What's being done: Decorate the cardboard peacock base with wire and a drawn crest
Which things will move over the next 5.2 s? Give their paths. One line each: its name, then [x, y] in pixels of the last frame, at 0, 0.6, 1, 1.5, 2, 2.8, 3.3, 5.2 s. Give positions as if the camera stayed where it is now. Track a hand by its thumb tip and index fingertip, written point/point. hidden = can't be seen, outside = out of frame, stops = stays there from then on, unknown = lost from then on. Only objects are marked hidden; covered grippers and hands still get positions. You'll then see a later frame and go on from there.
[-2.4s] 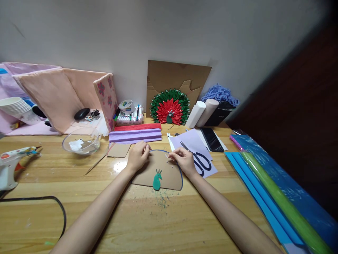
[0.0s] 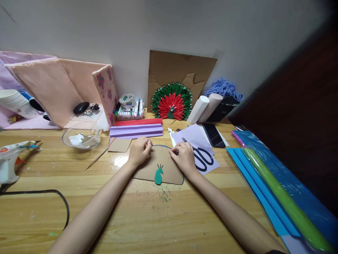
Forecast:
right hand: [171, 150]/[171, 153] [174, 152]/[173, 153] [174, 151]/[174, 154] [171, 151]/[171, 152] [170, 150]/[170, 150] [170, 151]/[170, 151] [170, 151]/[170, 151] [94, 127]/[91, 129]

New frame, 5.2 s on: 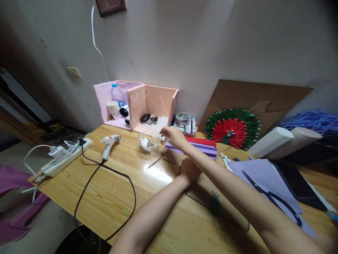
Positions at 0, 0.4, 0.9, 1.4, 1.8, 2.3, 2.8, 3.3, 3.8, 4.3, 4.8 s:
white hot glue gun: [109, 143] [109, 143] [108, 144] [124, 155] [129, 155] [129, 155] [129, 156] [129, 156] [128, 155] [120, 158] [86, 159]
small wooden toothpick: hidden [157, 142] [141, 150] [139, 152] [144, 150] [144, 149] [145, 149] [144, 148] [144, 147] [149, 138] [148, 138]
left hand: [203, 163]/[204, 163] [171, 171]/[169, 178] [110, 154]/[109, 159] [124, 179]/[128, 175] [129, 179]/[133, 177] [130, 181]/[134, 179] [129, 182]/[133, 179] [129, 181]/[133, 178] [127, 180]/[131, 179] [122, 181]/[124, 181] [93, 184]/[96, 183]
right hand: [162, 134]/[160, 135] [159, 141]/[159, 143] [146, 154]/[142, 155] [146, 152]/[145, 152] [150, 151]/[146, 151] [151, 150]/[146, 151] [152, 151]/[147, 151] [150, 149]/[146, 152] [150, 148]/[147, 150] [154, 138]/[153, 141] [151, 137]/[151, 139]

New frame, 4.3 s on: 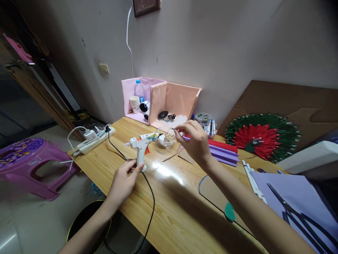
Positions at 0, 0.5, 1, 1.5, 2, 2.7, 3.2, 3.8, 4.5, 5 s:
white hot glue gun: [142, 145] [115, 140] [118, 143] [126, 144] [141, 147] [141, 149] [142, 149] [141, 148] [134, 146] [133, 145]
small wooden toothpick: [172, 130] [165, 132] [164, 130] [162, 128] [157, 135] [156, 138] [158, 138] [157, 139] [162, 134] [162, 136]
left hand: [143, 164]/[144, 166] [121, 161]/[121, 162] [124, 163]/[124, 164] [130, 164]/[131, 164] [142, 169]/[143, 167] [141, 171]/[142, 167] [141, 171]/[143, 166] [141, 169]/[142, 165] [136, 166]/[137, 165] [136, 166]/[136, 165]
right hand: [178, 130]/[176, 132] [169, 132]/[168, 133] [167, 139]/[165, 140] [165, 127]/[165, 128] [161, 135]/[158, 136] [161, 136]/[159, 139] [163, 137]/[161, 139] [162, 138]/[161, 140] [166, 133]/[165, 135] [165, 137]/[163, 138]

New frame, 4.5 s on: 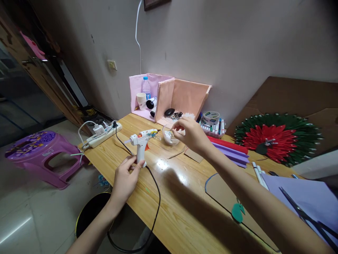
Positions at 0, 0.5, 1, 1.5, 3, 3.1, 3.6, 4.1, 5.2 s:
small wooden toothpick: [170, 131] [169, 133] [168, 134] [169, 136] [172, 135] [172, 135] [172, 136] [171, 133] [176, 132]
left hand: [143, 160]/[143, 160] [143, 160]/[143, 160] [142, 161]/[142, 160] [142, 160]/[142, 159] [142, 160]/[143, 160] [142, 161]/[143, 159] [141, 160]/[142, 159] [140, 154]/[141, 155] [177, 134]/[178, 133]
right hand: [174, 129]/[173, 132] [171, 134]/[169, 135] [174, 133]/[170, 135] [173, 136]/[173, 137] [177, 136]/[175, 136] [177, 136]/[175, 137] [177, 137]/[174, 137] [174, 134]/[173, 134] [177, 133]/[178, 135]

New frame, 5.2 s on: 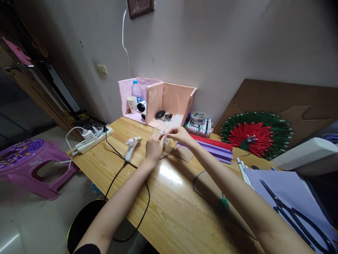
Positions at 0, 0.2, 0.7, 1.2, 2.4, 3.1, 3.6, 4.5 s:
small wooden toothpick: [165, 134] [164, 134] [164, 132] [165, 132] [150, 135] [149, 137] [148, 140] [162, 136]
left hand: [165, 136]/[166, 135] [164, 136]/[165, 137] [160, 134]/[159, 134] [161, 132]/[160, 134] [136, 159]/[137, 157] [135, 160]/[136, 156] [133, 157]/[134, 157] [130, 157]/[132, 156]
right hand: [165, 135]/[166, 136] [164, 136]/[166, 137] [170, 135]/[168, 136] [168, 132]/[168, 135] [153, 137]/[152, 136] [151, 138]/[151, 138] [150, 140]/[150, 142] [162, 138]/[164, 134]

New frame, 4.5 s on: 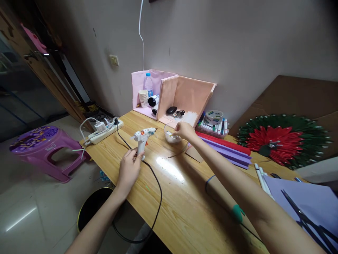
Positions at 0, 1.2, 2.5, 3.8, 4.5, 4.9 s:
left hand: [143, 152]/[143, 151] [144, 151]/[144, 153] [150, 145]/[140, 134] [177, 132]/[176, 132] stops
right hand: [173, 135]/[175, 131] [176, 134]/[173, 130] [179, 133]/[176, 130] [180, 133]/[178, 134] stops

